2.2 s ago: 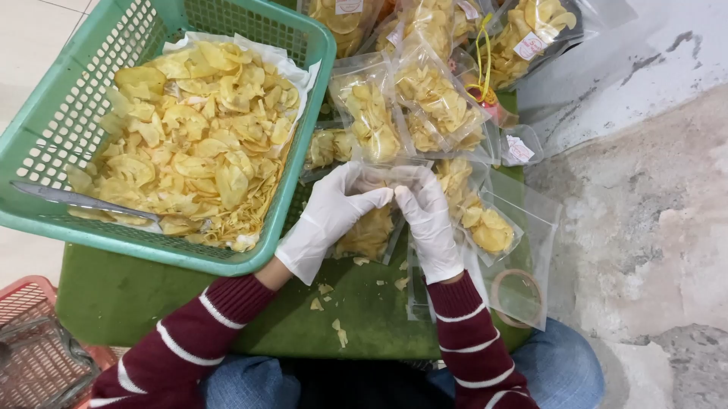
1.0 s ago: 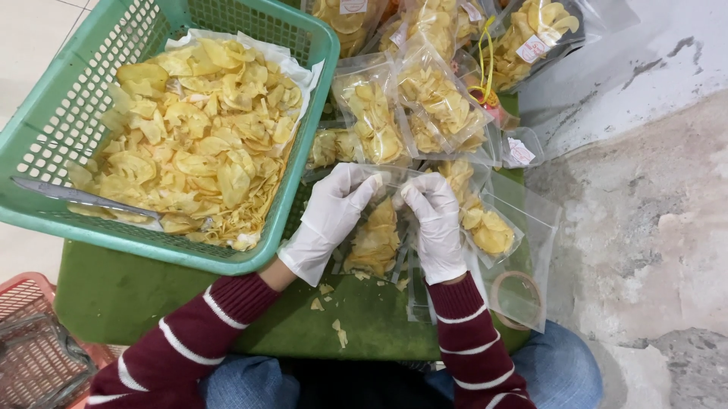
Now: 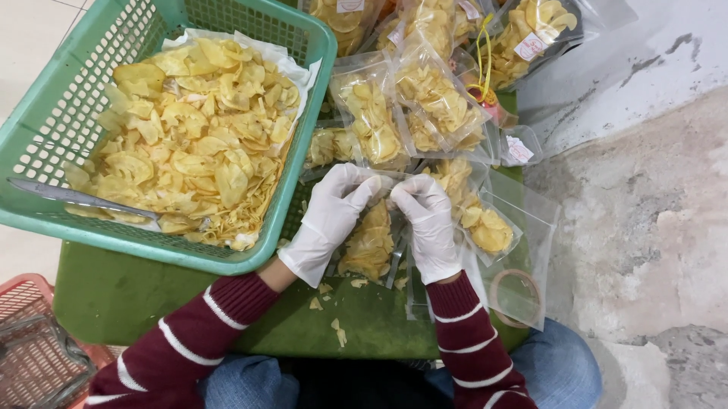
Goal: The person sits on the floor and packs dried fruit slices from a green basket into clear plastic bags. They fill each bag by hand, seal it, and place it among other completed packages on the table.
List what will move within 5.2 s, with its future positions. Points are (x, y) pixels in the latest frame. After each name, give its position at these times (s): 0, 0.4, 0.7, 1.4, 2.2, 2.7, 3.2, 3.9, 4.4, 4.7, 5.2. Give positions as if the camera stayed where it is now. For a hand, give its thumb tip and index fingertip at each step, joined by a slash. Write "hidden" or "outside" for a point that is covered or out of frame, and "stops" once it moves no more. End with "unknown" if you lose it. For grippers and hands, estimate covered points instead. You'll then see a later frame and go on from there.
left hand: (377, 176)/(375, 174) (377, 179)/(375, 177) (397, 190)/(393, 179) (392, 190)/(388, 179) (378, 174)/(374, 171) (376, 171)/(376, 171) (371, 171)/(367, 178) (385, 182)/(378, 177) (384, 187)/(379, 180) (388, 193)/(383, 185) (385, 183)/(377, 178)

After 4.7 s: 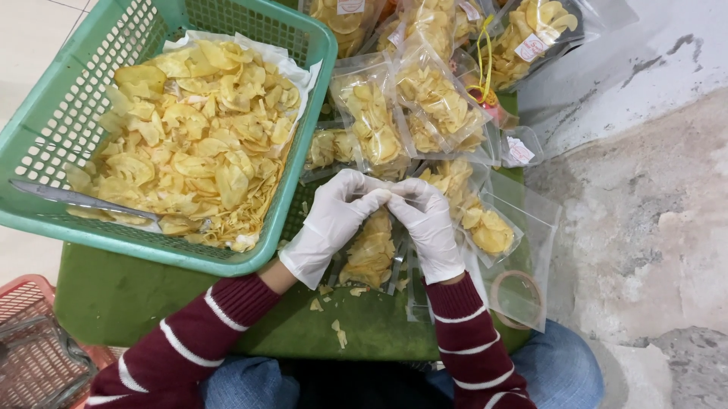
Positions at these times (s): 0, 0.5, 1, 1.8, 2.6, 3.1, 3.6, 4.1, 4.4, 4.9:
clear bag of dried fruit slices: (371, 241) (369, 234) (367, 238) (385, 146) (396, 92) stops
left hand: (388, 194)/(383, 187) (385, 185)/(377, 180) (384, 192)/(380, 183) (370, 162)/(353, 121) (374, 167)/(356, 130) (383, 168)/(367, 136) (384, 171)/(374, 142) (383, 169)/(378, 141) stops
right hand: (383, 194)/(388, 190) (392, 189)/(398, 187) (391, 194)/(394, 188) (378, 200)/(388, 182) (425, 151)/(441, 122) (508, 123)/(516, 97) (446, 267)/(443, 244) (437, 288)/(430, 245) (432, 278)/(428, 236) (430, 264)/(425, 253)

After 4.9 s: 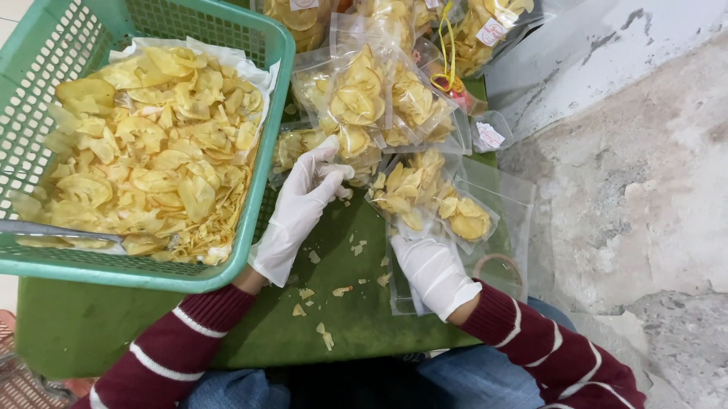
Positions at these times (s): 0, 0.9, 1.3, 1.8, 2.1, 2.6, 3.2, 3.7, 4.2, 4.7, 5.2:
left hand: (343, 171)/(338, 143) (419, 268)/(427, 263) (429, 327)/(436, 265) (435, 296)/(432, 269) (430, 305)/(428, 268) (423, 296)/(425, 275) (419, 284)/(420, 263) (420, 299)/(423, 263) (417, 285)/(422, 268) (413, 276)/(418, 271) (417, 266)/(419, 267)
right hand: (408, 260)/(403, 248) (435, 266)/(450, 253) (457, 238)/(474, 226) (461, 229)/(472, 216) (460, 228)/(470, 216) (460, 227)/(469, 215) (459, 227)/(468, 215) (457, 227)/(465, 213) (457, 227)/(464, 209) stops

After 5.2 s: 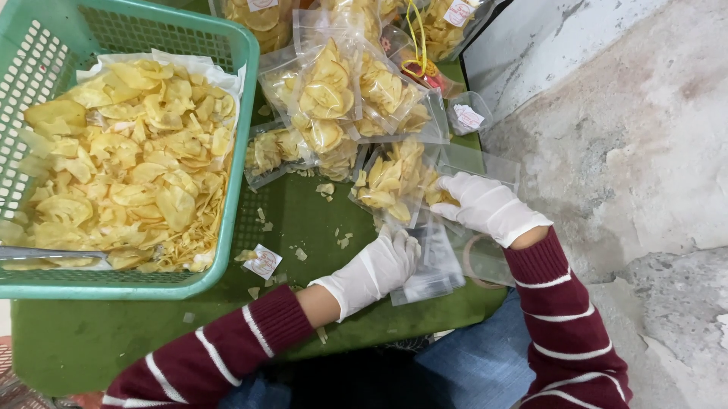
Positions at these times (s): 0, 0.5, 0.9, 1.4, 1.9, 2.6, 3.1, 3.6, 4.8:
empty clear plastic bag: (423, 259) (419, 254) (417, 244) (424, 255) (421, 254) (439, 239) (369, 221) (365, 242) (364, 242)
left hand: (402, 253)/(405, 254) (400, 246)/(403, 237) (391, 243)/(391, 240) (397, 239)/(404, 236) (382, 278)/(400, 252) (391, 223)/(413, 219) (357, 197)/(355, 212) (367, 216)/(358, 232) (368, 216)/(360, 234)
right hand: (438, 210)/(443, 191) (411, 258)/(424, 246) (402, 270)/(411, 263) (445, 240)/(439, 223) (467, 213)/(467, 178) (468, 198)/(469, 169) (412, 180)/(423, 136) (401, 211)/(400, 206) (395, 207)/(404, 205)

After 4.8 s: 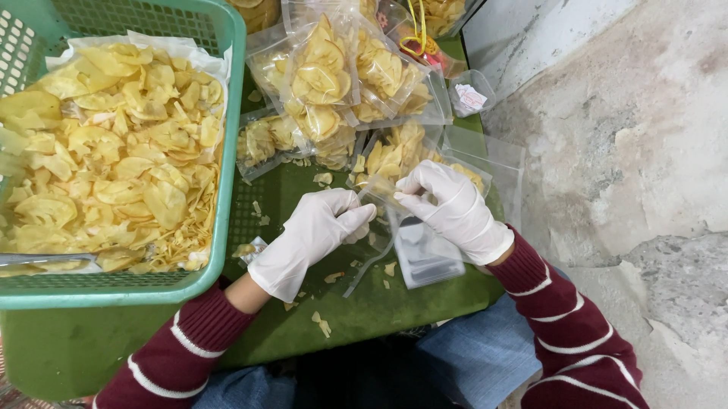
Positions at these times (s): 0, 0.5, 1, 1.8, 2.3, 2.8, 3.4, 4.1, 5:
empty clear plastic bag: (366, 236) (369, 235) (397, 173) (386, 186) (378, 186) (370, 185) (367, 182) (378, 187) (396, 181)
left hand: (369, 208)/(362, 227) (369, 205)/(364, 217) (406, 256)/(382, 181) (391, 220)/(387, 208) (378, 206)/(376, 219) (375, 218)/(365, 231) (373, 221)/(360, 235) (378, 219)/(362, 230) (390, 229)/(375, 233)
right hand: (398, 198)/(408, 195) (396, 201)/(398, 197) (404, 244)/(389, 209) (373, 234)/(384, 185) (377, 235)/(383, 184) (365, 231)/(367, 182) (379, 227)/(376, 187) (389, 232)/(376, 194) (386, 232)/(395, 241)

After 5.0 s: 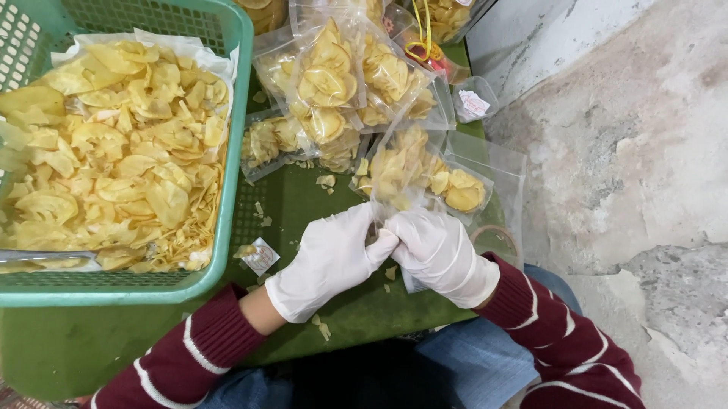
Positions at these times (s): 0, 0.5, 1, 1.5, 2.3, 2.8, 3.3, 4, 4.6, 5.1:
empty clear plastic bag: (400, 184) (408, 180) (408, 185) (404, 184) (409, 160) (402, 197) (406, 226) (406, 227) (354, 133) (349, 64)
left hand: (394, 232)/(378, 235) (382, 231)/(387, 221) (381, 231)/(363, 241) (362, 235)/(358, 244) (377, 235)/(361, 242) (382, 238)/(370, 256) (391, 270)/(376, 296) (394, 281)/(420, 277) (275, 185)/(256, 244) (319, 187)/(300, 240)
right hand: (389, 235)/(398, 243) (390, 234)/(401, 244) (390, 234)/(406, 246) (396, 227)/(410, 251) (399, 232)/(414, 238) (389, 236)/(386, 243) (385, 264)/(402, 279) (421, 255)/(429, 302) (335, 188)/(345, 214) (368, 144)/(380, 93)

